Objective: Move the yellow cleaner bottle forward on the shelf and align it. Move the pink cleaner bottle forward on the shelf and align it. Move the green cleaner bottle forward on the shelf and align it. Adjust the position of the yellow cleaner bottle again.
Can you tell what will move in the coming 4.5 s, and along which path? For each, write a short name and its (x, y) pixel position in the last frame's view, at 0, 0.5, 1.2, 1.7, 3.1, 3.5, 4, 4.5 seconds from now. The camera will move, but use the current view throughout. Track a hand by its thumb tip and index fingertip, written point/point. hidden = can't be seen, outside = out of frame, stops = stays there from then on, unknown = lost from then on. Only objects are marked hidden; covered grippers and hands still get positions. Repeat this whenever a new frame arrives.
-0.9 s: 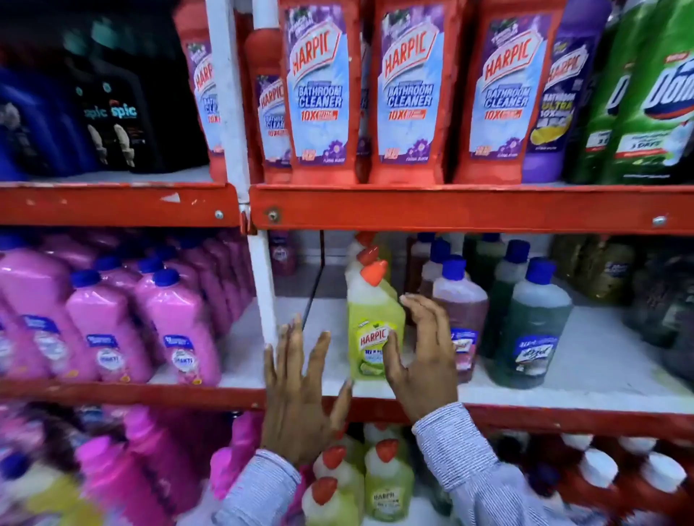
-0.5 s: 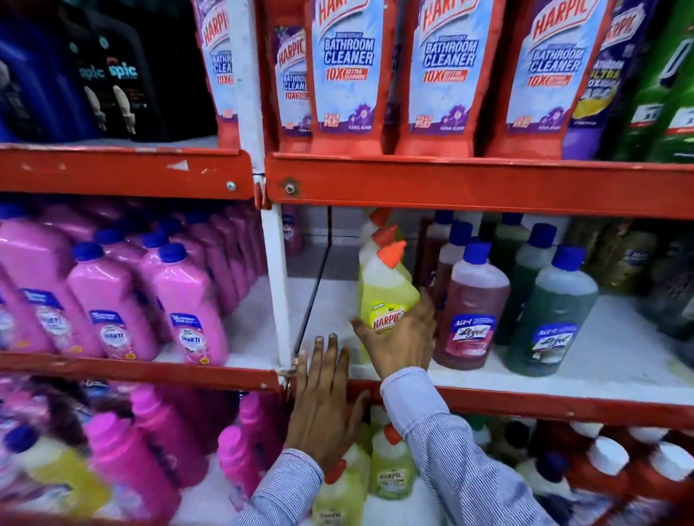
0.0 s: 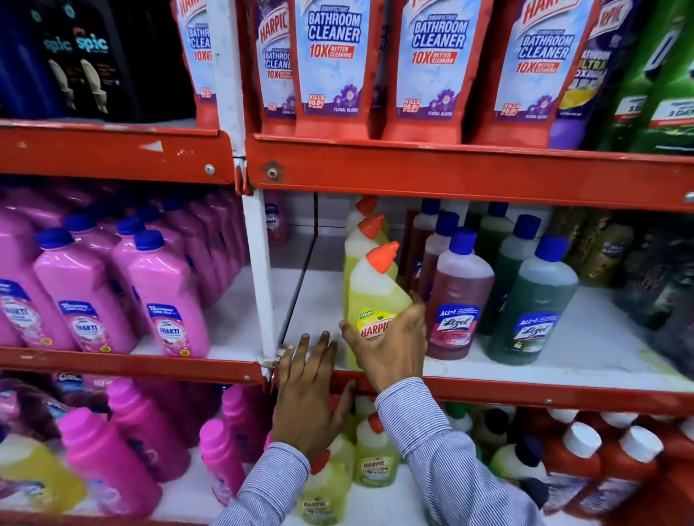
pink Lizol bottle with blue cap: (457, 300) (457, 300) (467, 312) stops
left hand: (350, 385)/(335, 342) (351, 383)/(335, 345) (353, 387)/(334, 352) (351, 385)/(332, 355) (354, 378)/(336, 352) (375, 360)/(360, 338) (369, 359)/(352, 336) (401, 379)/(393, 382)
right hand: (341, 322)/(407, 301) (429, 328)/(470, 316) (427, 346)/(481, 336) (513, 338)/(563, 334) (439, 357)/(437, 339) (395, 368)/(396, 332) (389, 371)/(394, 338) (486, 380)/(494, 361)

